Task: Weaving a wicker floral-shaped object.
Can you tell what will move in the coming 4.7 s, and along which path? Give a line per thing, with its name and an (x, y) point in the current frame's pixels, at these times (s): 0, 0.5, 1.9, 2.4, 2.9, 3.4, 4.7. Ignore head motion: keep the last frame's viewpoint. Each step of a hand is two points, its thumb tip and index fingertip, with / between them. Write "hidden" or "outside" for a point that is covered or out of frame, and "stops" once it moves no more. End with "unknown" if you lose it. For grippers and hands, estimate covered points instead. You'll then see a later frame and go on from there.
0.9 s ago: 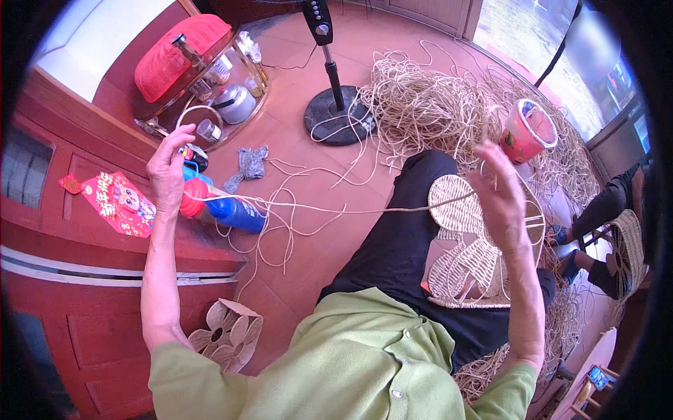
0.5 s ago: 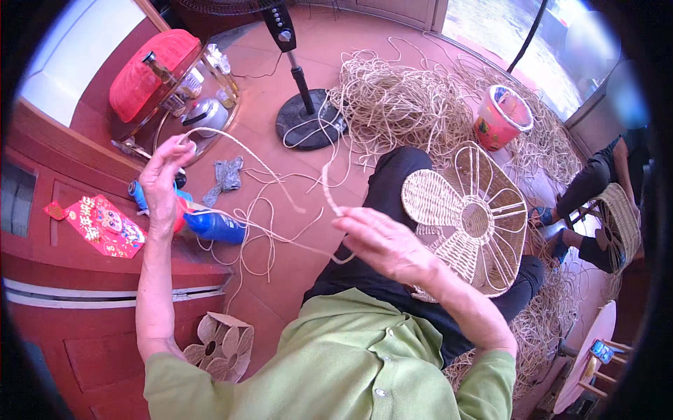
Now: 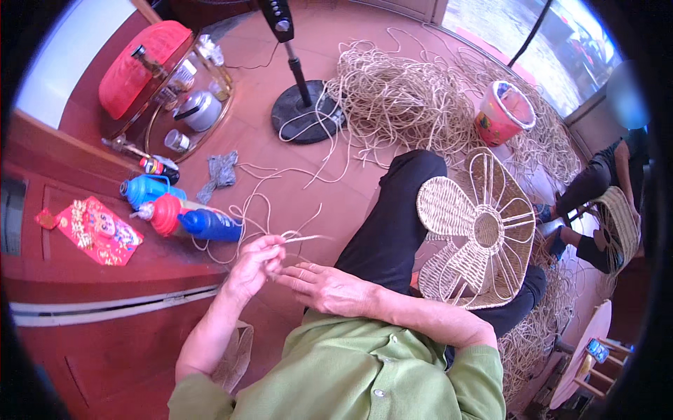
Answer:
long beige weaving cord: (289, 240) hidden (582, 75) (621, 302) hidden (456, 321) (405, 287)
left hand: (277, 246)/(283, 239) (292, 229)/(293, 217) unknown
right hand: (313, 300)/(297, 286) (548, 264)/(545, 259) (545, 82)/(522, 75) unknown

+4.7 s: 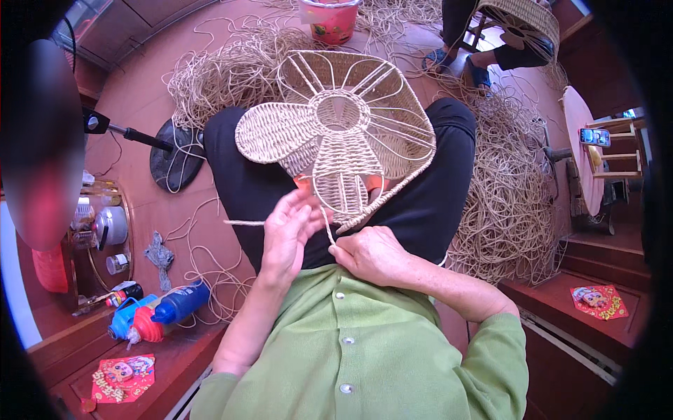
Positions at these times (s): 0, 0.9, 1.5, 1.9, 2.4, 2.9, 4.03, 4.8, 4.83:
long beige weaving cord: (330, 236) (350, 266) (342, 256) (346, 253) (342, 244) (339, 253) (383, 268) (367, 275) (367, 275)
left hand: (308, 207)/(309, 193) (318, 204)/(283, 173) (323, 208)/(328, 205) (325, 207)/(329, 207) (325, 220)/(328, 211) (312, 207)/(317, 204) (329, 199)/(326, 208) (334, 204)/(339, 197) (335, 205)/(340, 197)
right hand: (335, 251)/(349, 256) (341, 214)/(336, 197) (369, 259)/(384, 253) (392, 264)/(394, 257) (378, 271)/(380, 263) (386, 267)/(389, 259) (436, 277)/(431, 272) (353, 196)/(348, 180) (351, 195)/(345, 180)

